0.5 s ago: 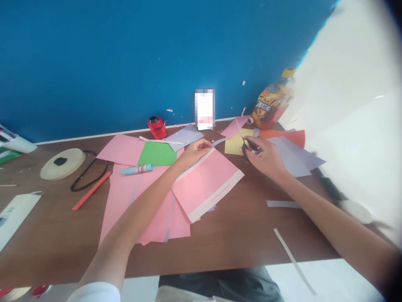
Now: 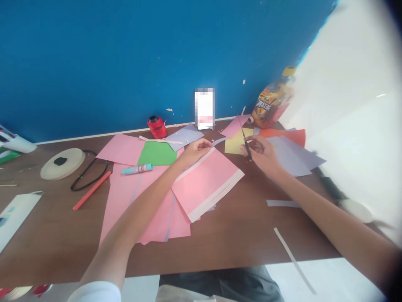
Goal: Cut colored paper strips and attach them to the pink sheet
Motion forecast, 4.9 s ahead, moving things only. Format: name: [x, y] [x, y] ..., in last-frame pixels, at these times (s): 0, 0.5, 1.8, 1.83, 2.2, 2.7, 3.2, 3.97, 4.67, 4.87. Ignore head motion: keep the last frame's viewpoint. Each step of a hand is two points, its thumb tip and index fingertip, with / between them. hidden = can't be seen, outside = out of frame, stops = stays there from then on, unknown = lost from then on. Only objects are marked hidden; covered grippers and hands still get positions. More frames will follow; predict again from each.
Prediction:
pink sheet with glued strips: [207, 183] [208, 182] [210, 185] [210, 185] [210, 186] [210, 186] [210, 184] [219, 176] [234, 195] [243, 161]
black-handled scissors: [247, 146] [236, 151] [232, 160] [232, 160] [231, 159] [232, 160] [238, 151] [234, 157] [239, 152] [239, 153]
left hand: [211, 149]/[213, 147] [210, 147]/[210, 141] [215, 150]/[210, 142] [215, 150]/[210, 142] [215, 150]/[210, 142] [215, 150]/[210, 142] [213, 149]/[211, 143] [207, 137]/[208, 135] [221, 153]/[216, 154] [210, 137]/[206, 140]
right hand: [241, 148]/[244, 141] [238, 160]/[232, 154] [230, 165]/[225, 162] [230, 165]/[225, 162] [230, 165]/[224, 162] [230, 164]/[226, 162] [234, 157]/[234, 150] [232, 163]/[230, 152] [241, 152]/[227, 152] unknown

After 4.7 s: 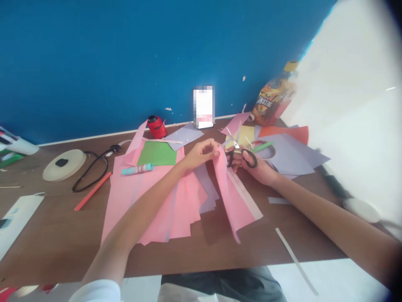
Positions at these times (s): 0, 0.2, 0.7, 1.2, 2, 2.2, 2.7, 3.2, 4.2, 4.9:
pink sheet with glued strips: [234, 195] [243, 160] [219, 186] [217, 185] [217, 183] [219, 186] [217, 185] [217, 186] [218, 188] [218, 181]
black-handled scissors: [239, 151] [239, 151] [239, 152] [235, 154] [230, 158] [231, 160] [231, 160] [230, 160] [231, 156] [232, 156]
left hand: [220, 152]/[216, 153] [209, 136]/[205, 139] [211, 150]/[210, 149] [212, 151]/[213, 151] [209, 147]/[210, 152] [212, 149]/[209, 155] [212, 148]/[211, 153] [210, 145]/[207, 154] [213, 153]/[204, 155] [209, 150]/[211, 142]

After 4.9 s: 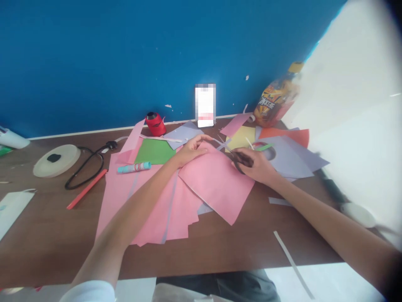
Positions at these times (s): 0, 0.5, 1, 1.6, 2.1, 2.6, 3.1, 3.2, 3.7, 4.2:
pink sheet with glued strips: [217, 182] [216, 186] [217, 186] [216, 186] [218, 183] [217, 178] [220, 182] [220, 179] [211, 180] [209, 178]
black-handled scissors: [232, 157] [231, 160] [231, 160] [231, 158] [234, 154] [237, 156] [238, 158] [240, 154] [240, 157] [240, 165]
left hand: [210, 150]/[212, 142] [211, 147]/[210, 151] [211, 149]/[209, 153] [204, 137]/[203, 147] [209, 153]/[211, 137] [208, 150]/[209, 142] [210, 153]/[208, 152] [209, 152]/[207, 150] [202, 151]/[202, 151] [199, 150]/[200, 149]
right hand: [236, 164]/[232, 155] [235, 167]/[228, 155] [234, 167]/[229, 154] [234, 165]/[230, 152] [237, 161]/[234, 150] [235, 164]/[233, 156] [238, 163]/[236, 156] [239, 159]/[238, 153] [237, 161]/[232, 154] [235, 171]/[229, 168]

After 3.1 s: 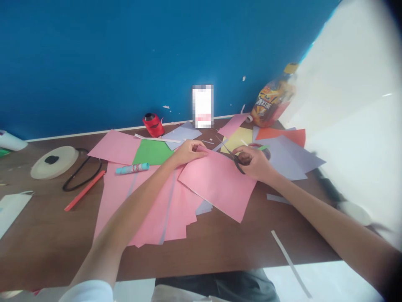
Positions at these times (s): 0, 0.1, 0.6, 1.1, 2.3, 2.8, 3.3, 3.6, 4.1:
pink sheet with glued strips: [218, 182] [218, 179] [209, 181] [207, 179] [206, 179] [207, 178] stops
black-handled scissors: [236, 159] [238, 154] [238, 157] [237, 165] [236, 167] [241, 163] [241, 165] stops
left hand: [208, 154]/[206, 153] [207, 153]/[205, 151] [200, 152]/[200, 151] [197, 151]/[198, 150] [198, 151]/[199, 150] [197, 150]/[197, 147] stops
right hand: [236, 163]/[234, 156] [237, 160]/[236, 153] [235, 162]/[230, 155] [232, 171]/[227, 168] [233, 172]/[227, 166] [236, 171]/[232, 167] [236, 172]/[229, 167] stops

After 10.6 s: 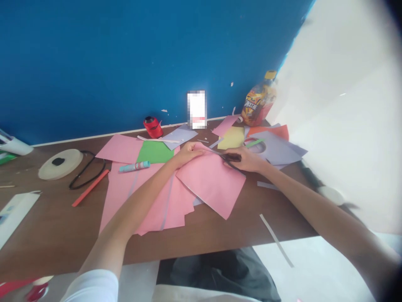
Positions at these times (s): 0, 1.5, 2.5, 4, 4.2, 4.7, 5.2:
pink sheet with glued strips: [212, 179] [211, 180] [211, 182] [210, 183] [211, 183] [211, 184] [210, 189]
black-handled scissors: [228, 158] [228, 159] [228, 158] [227, 158] [227, 158] [227, 156] [230, 148]
left hand: [205, 152]/[206, 150] [206, 151]/[205, 152] [205, 151]/[206, 151] [206, 150]/[207, 153] [205, 149]/[207, 151] [205, 148]/[204, 153] [209, 155]/[209, 159]
right hand: [226, 164]/[221, 159] [225, 164]/[221, 163] [225, 164]/[222, 163] [226, 164]/[223, 163] [226, 163]/[224, 163] [225, 161]/[221, 157] [224, 156]/[225, 147]

